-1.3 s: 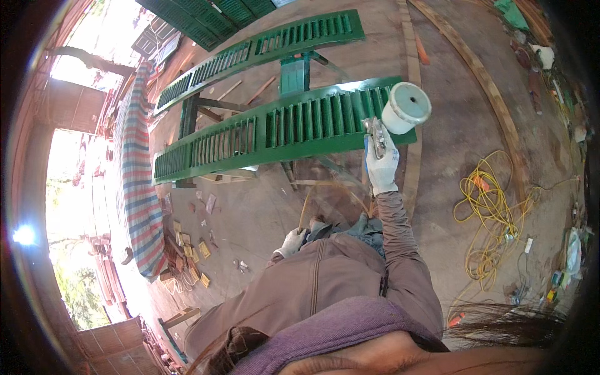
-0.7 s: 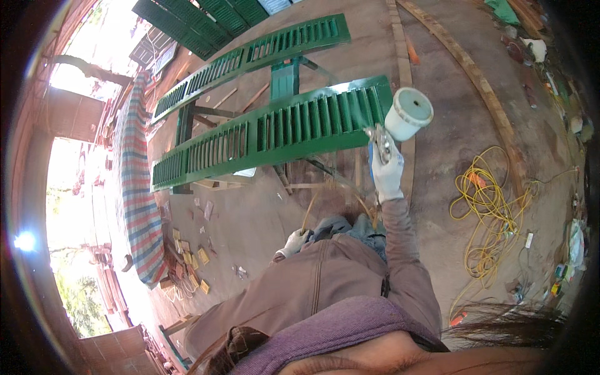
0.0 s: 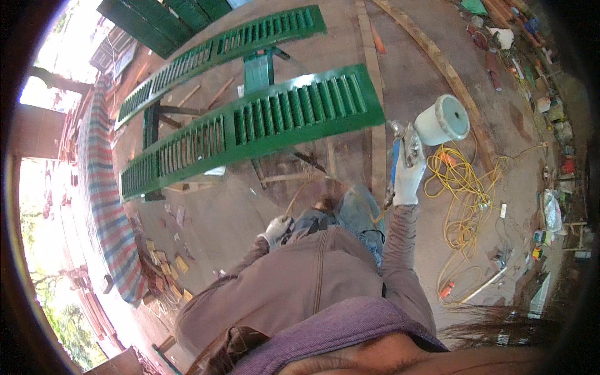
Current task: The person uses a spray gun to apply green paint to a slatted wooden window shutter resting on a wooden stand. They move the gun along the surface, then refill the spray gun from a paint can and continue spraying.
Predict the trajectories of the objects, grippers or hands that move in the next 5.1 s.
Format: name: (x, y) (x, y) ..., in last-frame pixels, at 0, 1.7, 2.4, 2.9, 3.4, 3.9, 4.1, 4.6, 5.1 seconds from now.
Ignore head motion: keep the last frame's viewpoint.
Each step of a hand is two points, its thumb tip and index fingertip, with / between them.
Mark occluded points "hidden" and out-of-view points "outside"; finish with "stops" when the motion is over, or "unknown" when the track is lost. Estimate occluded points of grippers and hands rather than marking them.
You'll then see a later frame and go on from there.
spray gun with white cup: (422, 134) (314, 152) (254, 123) (254, 63) (240, 79) (233, 107) (219, 90) (126, 202) (123, 233)
thin yellowish air hose: (314, 178) (290, 240) (257, 222) (251, 182) (272, 193) (269, 208) (247, 205) (147, 224) (143, 254)
left hand: (291, 219)/(293, 223) (297, 286)/(299, 287) (252, 265)/(254, 264) (245, 250)/(248, 245) (251, 243)/(250, 232) (252, 250)/(253, 247) (244, 250)/(246, 249) (173, 234)/(179, 229) (159, 255)/(164, 252)
right hand: (400, 146)/(407, 132) (307, 169)/(305, 152) (253, 148)/(255, 134) (255, 91)/(259, 79) (248, 103)/(250, 89) (242, 123)/(244, 113) (225, 112)/(230, 101) (135, 216)/(135, 210) (130, 251)/(129, 245)

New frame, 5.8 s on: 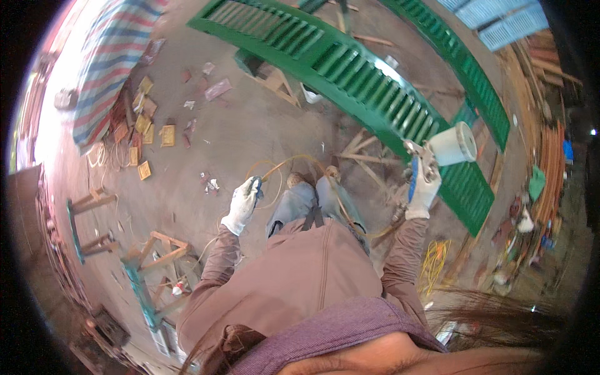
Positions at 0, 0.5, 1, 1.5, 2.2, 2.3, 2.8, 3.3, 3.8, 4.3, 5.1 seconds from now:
spray gun with white cup: (434, 153) (472, 228) (353, 73) outside (396, 21) (403, 19) (391, 27) outside (450, 138) (413, 282) (411, 35)
thin yellowish air hose: (305, 157) (343, 189) (272, 155) (195, 121) (282, 123) (277, 117) (291, 132) (262, 109) (294, 146) (319, 180) (208, 75)
left hand: (258, 183)/(261, 181) (286, 197)/(288, 192) (237, 189)/(237, 183) (173, 173)/(176, 168) (219, 162)/(226, 150) (221, 162)/(228, 150) (229, 163)/(237, 153) (203, 162)/(209, 154) (228, 160)/(235, 156) (275, 161)/(280, 161) (77, 153)/(79, 147)
right hand: (416, 159)/(421, 150) (456, 221)/(465, 219) (333, 88)/(339, 82) (216, 5)/(224, 5) (375, 41)/(391, 35) (382, 38)/(396, 32) (375, 50)/(385, 40) (334, 4)/(338, 2) (426, 130)/(439, 127) (402, 275)/(410, 271) (392, 28)/(398, 26)

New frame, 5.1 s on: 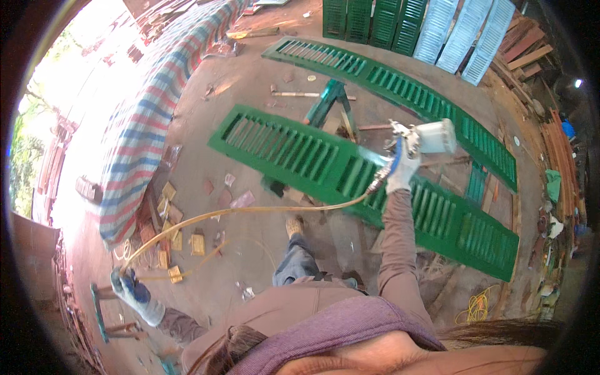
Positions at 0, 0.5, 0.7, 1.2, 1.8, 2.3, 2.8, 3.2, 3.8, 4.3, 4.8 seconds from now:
spray gun with white cup: (418, 140) (385, 125) (407, 145) (366, 107) (287, 67) (315, 77) (430, 151) (480, 201) (429, 152) (480, 198) (509, 228)
thin yellowish air hose: (242, 209) (227, 124) (238, 124) (216, 123) (186, 131) (198, 132) (285, 129) (366, 158) (323, 145) (394, 163) (469, 196)
left hand: (121, 274)/(121, 267) (118, 167)/(118, 171) (137, 145)/(134, 151) (127, 164)/(124, 165) (119, 197)/(116, 196) (120, 197)/(114, 196) (174, 162)/(167, 155) (254, 187)/(243, 178) (216, 199)/(205, 188) (278, 201)/(268, 189) (421, 238)/(414, 226)
right hand: (401, 138)/(405, 132) (364, 117)/(370, 115) (393, 134)/(402, 134) (347, 104)/(355, 101) (274, 69)/(279, 64) (302, 78)/(306, 73) (417, 143)/(422, 140) (471, 188)/(476, 188) (419, 153)/(421, 150) (472, 188)/(475, 186) (505, 219)/(506, 219)

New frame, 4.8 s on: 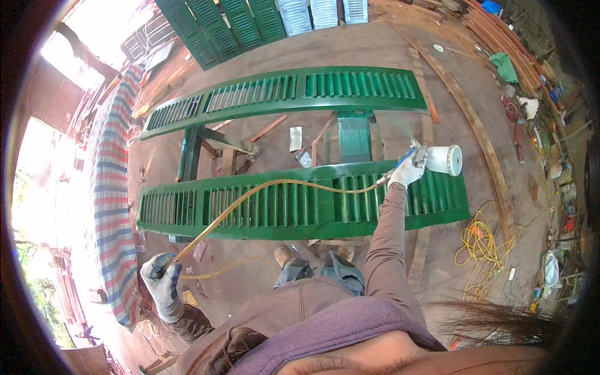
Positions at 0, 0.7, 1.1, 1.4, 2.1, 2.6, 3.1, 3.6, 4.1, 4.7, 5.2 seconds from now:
spray gun with white cup: (428, 157) (436, 151) (435, 140) (448, 135) (496, 271) (488, 264) (513, 253) (539, 172) (500, 103) (463, 72) (440, 46)
thin yellowish air hose: (272, 183) (296, 177) (295, 188) (308, 187) (375, 272) (454, 282) (481, 270) (490, 230) (490, 144) (483, 126) (466, 114)
left hand: (176, 265)/(170, 258) (195, 261)/(188, 253) (201, 271)/(196, 262) (208, 280)/(203, 273) (284, 295)/(292, 280) (411, 312)/(414, 300) (456, 307)/(449, 300) (490, 241)/(482, 242) (505, 184)/(502, 171) (508, 143)/(505, 143) (495, 135)/(491, 137)
right hand: (414, 151)/(420, 148) (422, 151)/(426, 146) (423, 141)/(423, 136) (434, 134)/(436, 129) (482, 284)/(487, 273) (474, 281)/(480, 266) (503, 275)/(507, 262) (535, 193)/(534, 182) (507, 121)/(504, 119) (471, 86)/(465, 84) (444, 59)/(444, 60)

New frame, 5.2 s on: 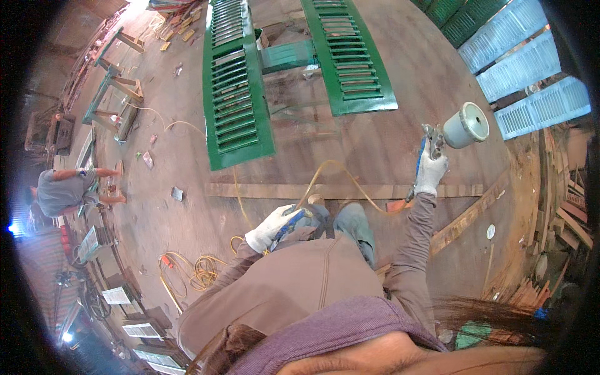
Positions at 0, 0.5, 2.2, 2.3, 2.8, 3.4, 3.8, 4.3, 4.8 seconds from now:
spray gun with white cup: (447, 137) (425, 131) (448, 27) (445, 27) (436, 38) (419, 47) (408, 10) (408, 7) (406, 21)
thin yellowish air hose: (330, 161) (347, 157) (425, 141) (426, 144) (447, 129) (419, 115) (416, 103) (410, 93) (408, 87)
left hand: (305, 214)/(309, 216) (330, 197)/(333, 203) (430, 172)/(438, 188) (437, 176)/(445, 189) (484, 159)/(485, 152) (446, 142)/(452, 140) (438, 134)/(443, 137) (433, 125)/(439, 127) (427, 115)/(435, 121)
right hand: (425, 142)/(427, 146) (413, 144)/(414, 138) (458, 42)/(446, 33) (455, 42)/(443, 34) (450, 49)/(438, 45) (432, 57)/(421, 55) (414, 20)/(408, 19) (416, 19)/(406, 13) (417, 33)/(412, 32)

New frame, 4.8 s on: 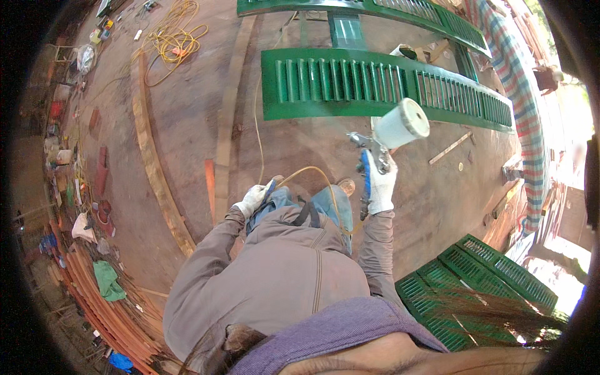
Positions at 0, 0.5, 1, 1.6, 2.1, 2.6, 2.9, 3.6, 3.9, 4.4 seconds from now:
spray gun with white cup: (383, 140) (472, 154) (468, 161) (504, 165) (492, 153) (514, 157) (523, 162) (528, 160) (527, 156) (526, 151)
thin yellowish air hose: (312, 168) (371, 162) (398, 167) (420, 160) (428, 163) (445, 157) (456, 159) (484, 159) (477, 159) (475, 157)
left hand: (274, 183)/(270, 198) (333, 180)/(326, 195) (367, 174)/(357, 189) (390, 159)/(378, 173) (413, 153)/(399, 162) (430, 153)/(418, 161) (439, 158)/(428, 164) (473, 171)/(466, 176) (463, 166)/(457, 173) (464, 161)/(458, 168)
right hand: (366, 154)/(369, 148) (458, 156)/(463, 149) (460, 171)/(461, 164) (494, 166)/(497, 161) (488, 163)/(489, 153) (508, 159)/(509, 156) (514, 162)/(517, 157) (523, 162)/(524, 158) (522, 159)/(523, 155) (522, 155)/(522, 152)

